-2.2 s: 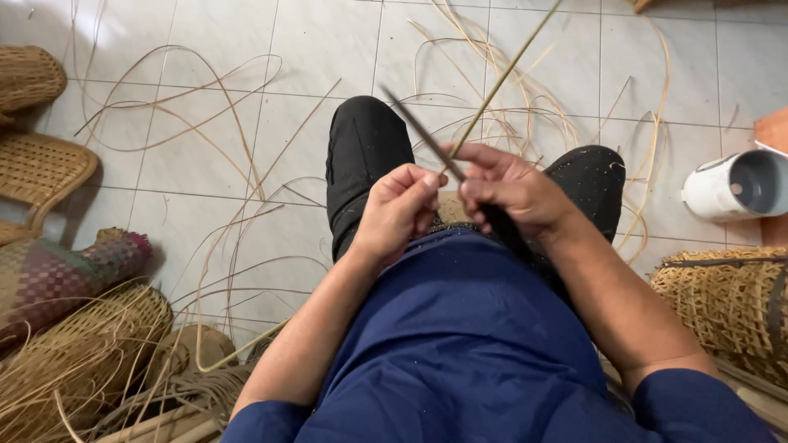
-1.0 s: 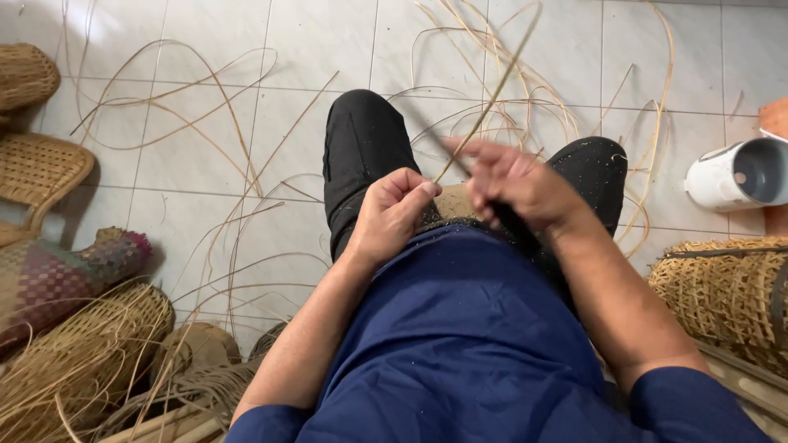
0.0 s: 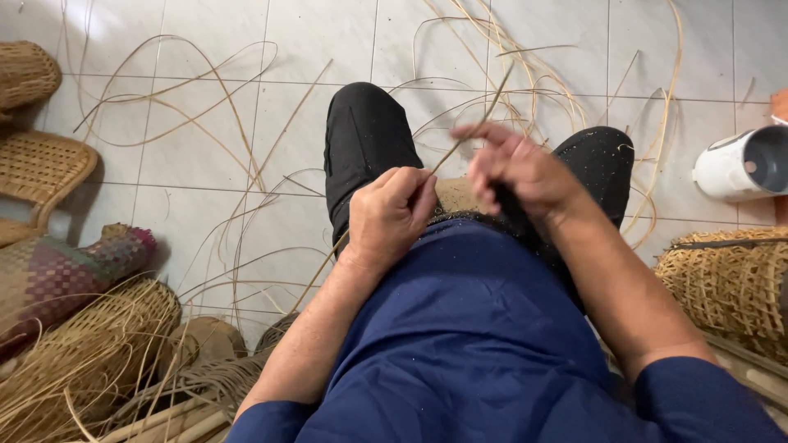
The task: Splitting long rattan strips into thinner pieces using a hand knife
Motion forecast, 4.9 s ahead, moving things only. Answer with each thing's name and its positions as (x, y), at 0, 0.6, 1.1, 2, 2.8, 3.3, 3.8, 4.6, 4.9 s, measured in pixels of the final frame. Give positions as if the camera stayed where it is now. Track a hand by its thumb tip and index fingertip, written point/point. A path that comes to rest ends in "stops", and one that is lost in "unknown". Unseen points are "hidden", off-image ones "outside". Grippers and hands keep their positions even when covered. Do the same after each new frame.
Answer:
knife with black handle: (495, 175) (472, 171) (450, 182) (528, 154) (531, 145) (525, 155) (476, 187) (457, 171) (453, 174)
long thin rattan strip: (441, 162) (439, 154) (451, 165) (452, 176) (453, 178) (453, 171) (452, 174) (461, 156) (459, 160)
left hand: (435, 179)/(431, 184) (427, 178)/(427, 178) (434, 182)/(437, 195) (439, 193)/(436, 196) (439, 198)/(437, 201) (436, 192)/(440, 197) (432, 189)/(437, 200) (439, 183)/(452, 163) (450, 181)/(462, 189)
right hand: (474, 171)/(454, 140) (480, 168)/(455, 131) (470, 188)/(446, 156) (511, 145)/(490, 106) (515, 133)/(501, 94) (508, 144)/(486, 109) (491, 185)/(457, 143) (467, 186)/(452, 145) (463, 193)/(448, 146)

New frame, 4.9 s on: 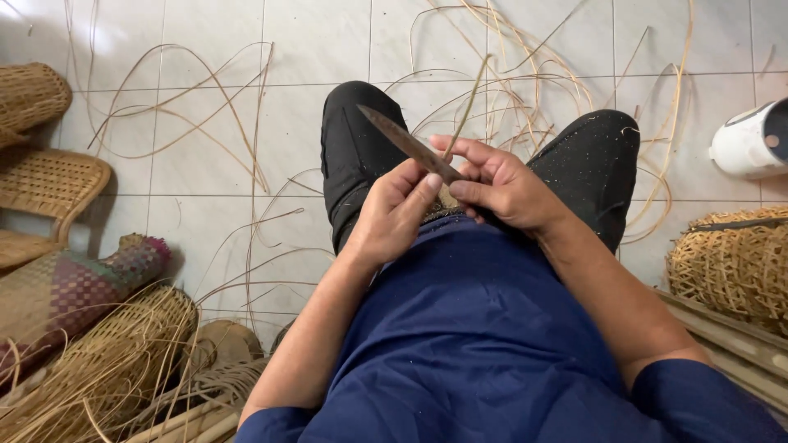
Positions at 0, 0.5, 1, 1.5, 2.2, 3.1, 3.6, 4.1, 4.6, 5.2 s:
knife with black handle: (443, 170) (438, 166) (438, 165) (433, 167) (526, 138) (455, 171) (469, 161) (470, 148) (446, 179) (537, 119)
long thin rattan strip: (447, 155) (443, 152) (443, 150) (444, 154) (448, 167) (444, 175) (444, 168) (449, 157) (450, 168) (446, 172)
left hand: (438, 177)/(451, 185) (434, 179)/(443, 192) (434, 180)/(441, 184) (433, 182)/(435, 197) (434, 191)/(445, 195) (432, 194)/(445, 201) (430, 191)/(443, 195) (430, 185)/(447, 164) (434, 185)/(454, 185) (430, 196)/(442, 191)
right hand: (454, 189)/(436, 141) (448, 189)/(435, 131) (445, 187)/(431, 126) (445, 189)/(429, 133) (512, 129)/(484, 90) (483, 175)/(461, 142) (485, 169)/(468, 133) (474, 171)/(455, 130) (463, 195)/(439, 147) (528, 119)/(508, 77)

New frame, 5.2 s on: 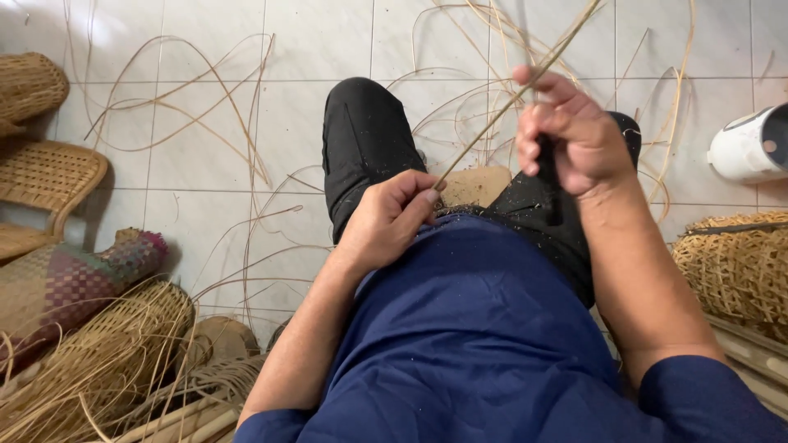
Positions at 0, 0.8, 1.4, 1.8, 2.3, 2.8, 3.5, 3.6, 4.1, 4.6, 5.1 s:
knife with black handle: (539, 121) (539, 125) (443, 182) (447, 183) (535, 124) (506, 129) (433, 186) (477, 163) (499, 179) (493, 184) (510, 128)
long thin rattan strip: (448, 172) (445, 167) (439, 164) (445, 170) (443, 175) (443, 171) (429, 163) (431, 166) (451, 172) stops
left hand: (432, 196)/(444, 191) (428, 186)/(432, 182) (420, 184)/(433, 189) (422, 187)/(432, 196) (425, 195)/(436, 203) (434, 195)/(442, 188) (417, 180)/(433, 191) (416, 184)/(430, 197) (439, 192)/(441, 196) (433, 187)/(439, 186) (429, 194)/(440, 192)
right hand: (530, 121)/(511, 79) (521, 124)/(509, 70) (472, 194)/(437, 144) (471, 193)/(438, 140) (522, 123)/(503, 79) (506, 139)/(484, 91) (460, 192)/(431, 141) (475, 167)/(450, 121) (494, 175)/(465, 119) (484, 175)/(454, 127) (512, 132)/(485, 86)

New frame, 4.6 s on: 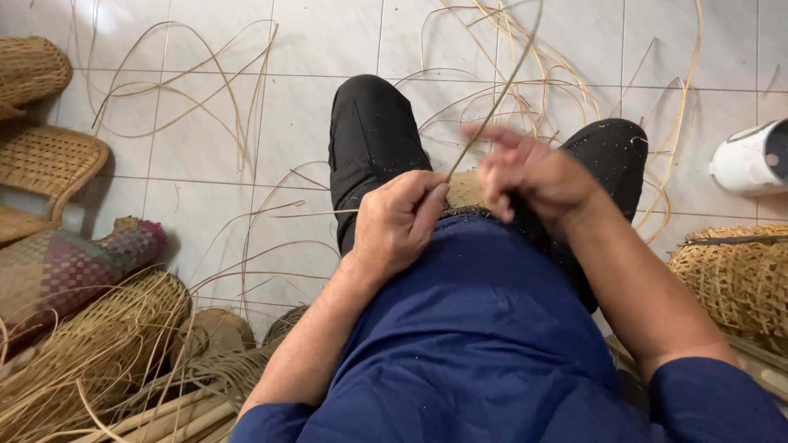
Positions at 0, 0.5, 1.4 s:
knife with black handle: (502, 187) (522, 131) (447, 185)
left hand: (444, 188)/(449, 186) (439, 194)/(450, 192) (450, 192)/(451, 209)
right hand: (494, 177)/(466, 128) (524, 136)/(499, 88) (459, 202)/(433, 154)

